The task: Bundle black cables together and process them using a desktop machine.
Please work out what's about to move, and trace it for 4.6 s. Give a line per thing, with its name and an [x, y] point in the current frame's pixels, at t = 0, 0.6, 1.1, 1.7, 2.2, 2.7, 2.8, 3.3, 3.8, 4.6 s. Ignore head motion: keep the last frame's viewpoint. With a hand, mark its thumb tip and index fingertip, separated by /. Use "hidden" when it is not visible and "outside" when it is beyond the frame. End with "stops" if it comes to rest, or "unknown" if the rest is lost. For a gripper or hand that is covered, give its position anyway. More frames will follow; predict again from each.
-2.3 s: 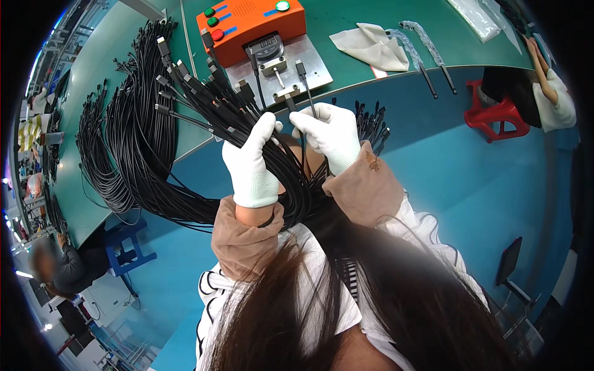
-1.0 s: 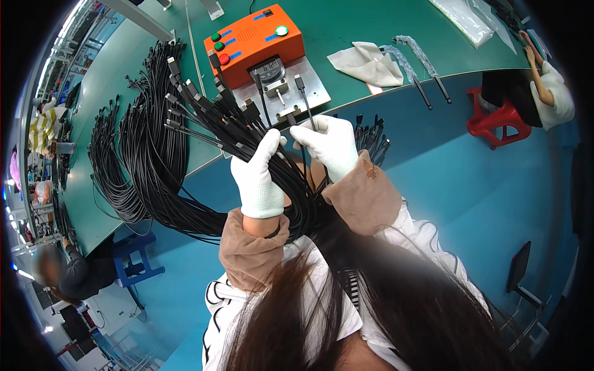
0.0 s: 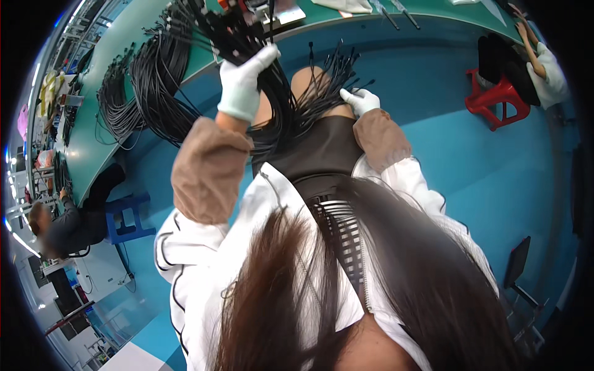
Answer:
bundle of black cables: [258, 63] [262, 67] [244, 67] [247, 65] [250, 65] [253, 58] [256, 58] [249, 63] [251, 61] [253, 59]
small bunch of black cables: hidden [276, 33] [292, 51] [290, 53] [290, 53] [299, 37] [301, 35] [302, 44] stops
left hand: [270, 50]/[269, 45] [282, 58]/[274, 50] [259, 58]/[255, 57] [263, 58]/[261, 57] [265, 57]/[264, 56] [275, 52]/[268, 50] [279, 51]/[272, 48] [267, 55]/[264, 54] stops
right hand: [342, 93]/[350, 93] [268, 28]/[265, 27] [284, 35]/[277, 48] [279, 34]/[272, 45] [278, 33]/[273, 45] [270, 39]/[269, 39] [270, 35]/[271, 31] [282, 41]/[283, 44] [282, 35]/[282, 39] [279, 38]/[280, 40]

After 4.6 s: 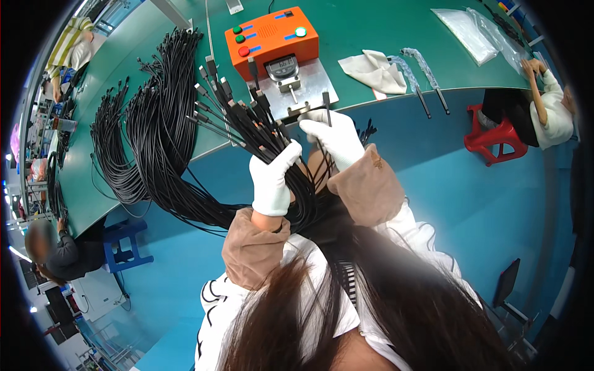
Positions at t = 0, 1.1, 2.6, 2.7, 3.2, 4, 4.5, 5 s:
left hand: [295, 148]/[290, 143] [291, 144]/[285, 141] [288, 153]/[283, 144] [287, 155]/[284, 144] [287, 154]/[285, 150] [289, 150]/[288, 147] [295, 149]/[286, 140] [281, 141]/[278, 138]
right hand: [302, 121]/[301, 120] [301, 119]/[303, 124] [311, 127]/[311, 133] [307, 130]/[307, 134] [302, 128]/[301, 131] [309, 130]/[306, 135] [300, 138]/[298, 140] [304, 120]/[299, 125]

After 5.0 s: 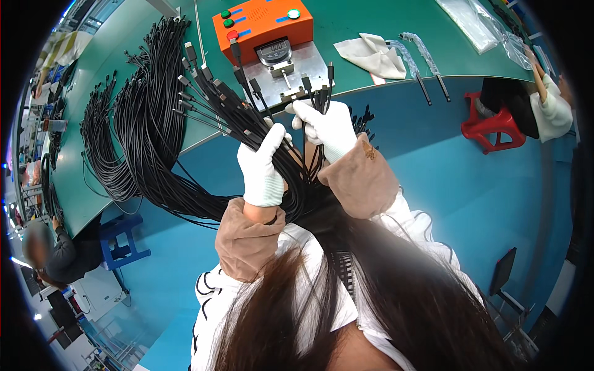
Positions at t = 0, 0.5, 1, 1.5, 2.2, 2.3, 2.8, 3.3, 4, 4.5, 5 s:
small bunch of black cables: [321, 117] [323, 115] [321, 111] [320, 110] [332, 125] [336, 127] [330, 121] [327, 118] [323, 124] [340, 134] [339, 135]
left hand: [275, 128]/[271, 125] [277, 131]/[274, 129] [276, 126]/[271, 123] [276, 124]/[271, 121] [299, 143]/[293, 138] [283, 139]/[280, 133] [280, 136]/[275, 131] [281, 133]/[275, 130] [292, 140]/[291, 138] [282, 140]/[281, 139] [283, 138]/[280, 137]
right hand: [298, 106]/[293, 112] [299, 107]/[294, 112] [297, 103]/[292, 107] [295, 103]/[290, 107] [299, 114]/[300, 119] [304, 118]/[308, 123] [300, 116]/[304, 122] [297, 113]/[301, 121] [290, 122]/[288, 110] [314, 127]/[316, 132] [313, 134]/[314, 137]

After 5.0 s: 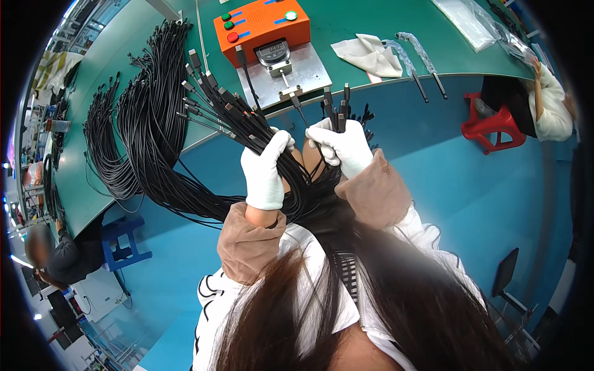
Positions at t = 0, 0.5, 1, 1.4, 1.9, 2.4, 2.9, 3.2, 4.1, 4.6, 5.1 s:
small bunch of black cables: [337, 132] [332, 129] [332, 129] [378, 145] hidden hidden hidden hidden hidden hidden hidden
right hand: [311, 130]/[312, 134] [306, 127]/[308, 134] [307, 130]/[307, 133] [368, 136]/[368, 136] [332, 112]/[333, 101] [293, 116]/[291, 114] [293, 106]/[287, 114] [296, 106]/[290, 112] [296, 102]/[290, 110] [294, 103]/[289, 111] [294, 107]/[293, 117]

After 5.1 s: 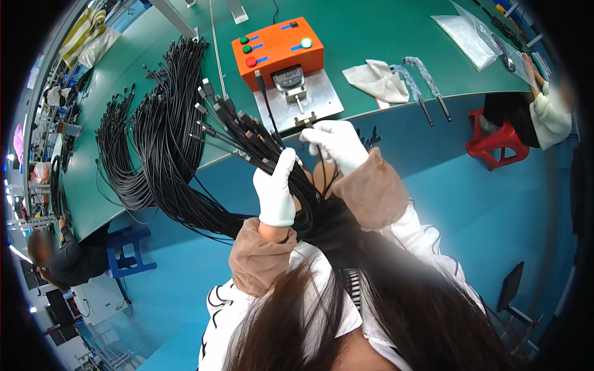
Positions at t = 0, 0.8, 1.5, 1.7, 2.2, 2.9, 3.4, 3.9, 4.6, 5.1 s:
bundle of black cables: [274, 162] [275, 163] [274, 163] [275, 163] [278, 163] [274, 167] [283, 169] [275, 172] [274, 178] [273, 177]
small bunch of black cables: [320, 153] [336, 151] [326, 150] [326, 148] [327, 147] [364, 155] hidden hidden hidden hidden
black cable: hidden [275, 124] [272, 123] [276, 120] [281, 118] [277, 125] [293, 127] [319, 151] [312, 153] [310, 150]
left hand: [287, 153]/[291, 156] [292, 155]/[293, 155] [289, 155]/[290, 154] [291, 156]/[290, 153] [292, 159]/[290, 155] [290, 161]/[291, 159] [305, 166]/[302, 166] [288, 166]/[289, 165] [286, 168]/[286, 168] [285, 169]/[286, 169]
right hand: [306, 133]/[305, 141] [311, 136]/[312, 140] [306, 136]/[311, 141] [305, 130]/[311, 138] [305, 132]/[310, 138] [348, 145]/[353, 140] [297, 96]/[291, 92] [308, 131]/[301, 140] [301, 128]/[294, 135] [302, 124]/[294, 131]

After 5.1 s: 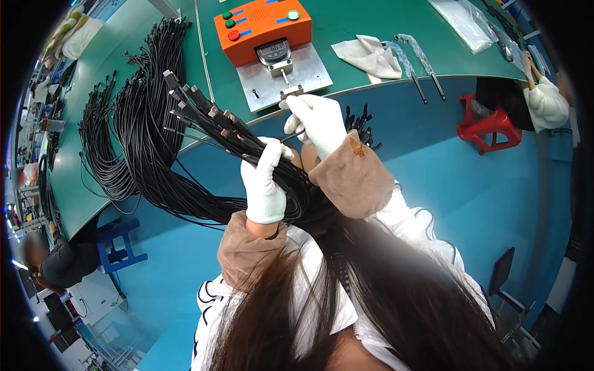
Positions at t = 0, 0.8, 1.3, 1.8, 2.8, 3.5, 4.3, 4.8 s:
bundle of black cables: [260, 155] [257, 152] [268, 148] [272, 147] [253, 163] [259, 157] stops
black cable: [300, 126] [362, 130] hidden hidden hidden hidden hidden hidden
black cable: hidden hidden hidden [306, 122] [300, 130] [304, 124] [313, 113] [325, 109]
left hand: [273, 146]/[274, 146] [272, 144]/[274, 145] [291, 146]/[290, 141] [296, 142]/[294, 142] [272, 150]/[271, 149] [278, 150]/[276, 147] [284, 146]/[281, 145] [282, 140]/[279, 143]
right hand: [291, 99]/[283, 107] [372, 109]/[361, 111] [319, 121]/[315, 101] [295, 114]/[293, 111] [302, 122]/[296, 135] [299, 119]/[292, 130] [297, 113]/[291, 117] [303, 112]/[300, 116]

